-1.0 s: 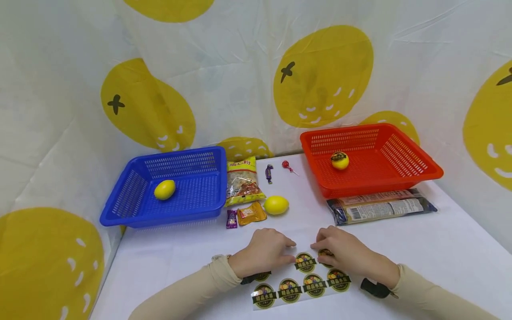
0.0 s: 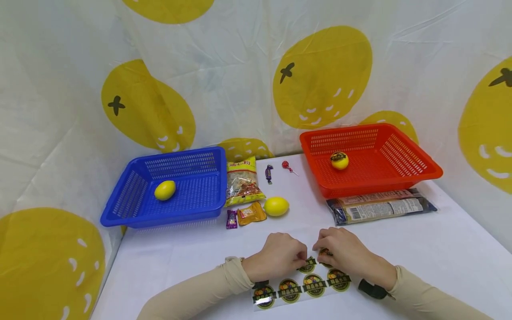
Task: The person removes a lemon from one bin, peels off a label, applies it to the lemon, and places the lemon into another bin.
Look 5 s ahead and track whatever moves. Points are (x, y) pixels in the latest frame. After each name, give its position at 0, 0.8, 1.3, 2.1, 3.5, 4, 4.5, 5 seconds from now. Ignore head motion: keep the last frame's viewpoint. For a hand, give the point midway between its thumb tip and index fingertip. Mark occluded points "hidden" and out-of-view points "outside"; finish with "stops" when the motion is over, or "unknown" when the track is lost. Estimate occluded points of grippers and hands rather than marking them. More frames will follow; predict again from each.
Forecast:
round black and gold sticker: (306, 263) (302, 250) (296, 245) (288, 243) (279, 228) (276, 212) (276, 204) (276, 204)
left hand: (310, 265) (306, 250) (299, 243) (291, 240) (282, 226) (277, 208) (277, 198) (277, 197)
right hand: (321, 258) (321, 258) (318, 244) (284, 198) (279, 204) stops

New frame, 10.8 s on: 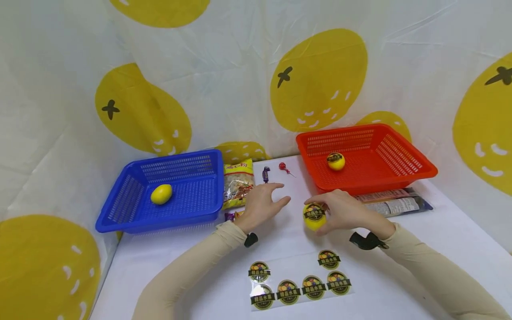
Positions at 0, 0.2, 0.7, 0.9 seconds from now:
yellow lemon: (314, 216) (331, 206) (361, 160) (360, 153)
round black and gold sticker: (314, 212) (331, 201) (362, 154) (361, 147)
left hand: (293, 192) (302, 188) (319, 180) (321, 178)
right hand: (316, 220) (333, 212) (363, 162) (362, 153)

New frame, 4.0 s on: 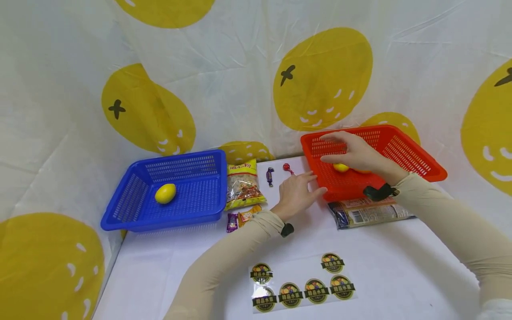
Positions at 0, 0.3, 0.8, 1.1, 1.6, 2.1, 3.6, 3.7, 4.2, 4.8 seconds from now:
yellow lemon: (165, 193) (165, 193) (165, 193) (165, 193) (165, 193) (165, 192) (173, 186) (175, 182) (184, 181) (230, 186)
left hand: (327, 183) (315, 188) (242, 185) (189, 166) (168, 178) (173, 190) (180, 185) (180, 182) (190, 180) (238, 187)
right hand: (327, 149) (307, 157) (259, 178) (231, 189) (227, 191) (227, 192) (227, 193) (227, 194) (243, 207) (276, 203)

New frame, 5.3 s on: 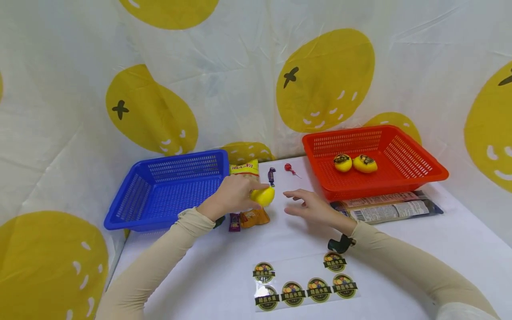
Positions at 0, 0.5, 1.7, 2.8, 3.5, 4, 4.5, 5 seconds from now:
yellow lemon: (262, 196) (281, 208) stops
round black and gold sticker: (263, 273) (263, 273) (263, 273) (263, 273) (263, 273) (264, 274) (265, 275) (264, 263)
left hand: (271, 198) (289, 210) (285, 208) (282, 207) (267, 260) (268, 269) (268, 272) (266, 261)
right hand: (289, 203) (295, 205) (294, 205) (300, 205) (289, 265) stops

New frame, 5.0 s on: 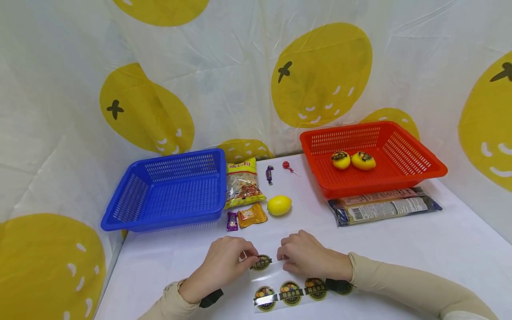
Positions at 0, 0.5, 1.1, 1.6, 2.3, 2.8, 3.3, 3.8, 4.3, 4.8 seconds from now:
round black and gold sticker: (261, 262) (261, 258) (263, 257) (265, 258) (265, 255) (272, 218) (278, 202) stops
left hand: (263, 260) (262, 256) (266, 256) (267, 256) (268, 253) (273, 217) (278, 200) stops
right hand: (286, 266) (291, 223) (287, 201) (286, 203) (282, 205) stops

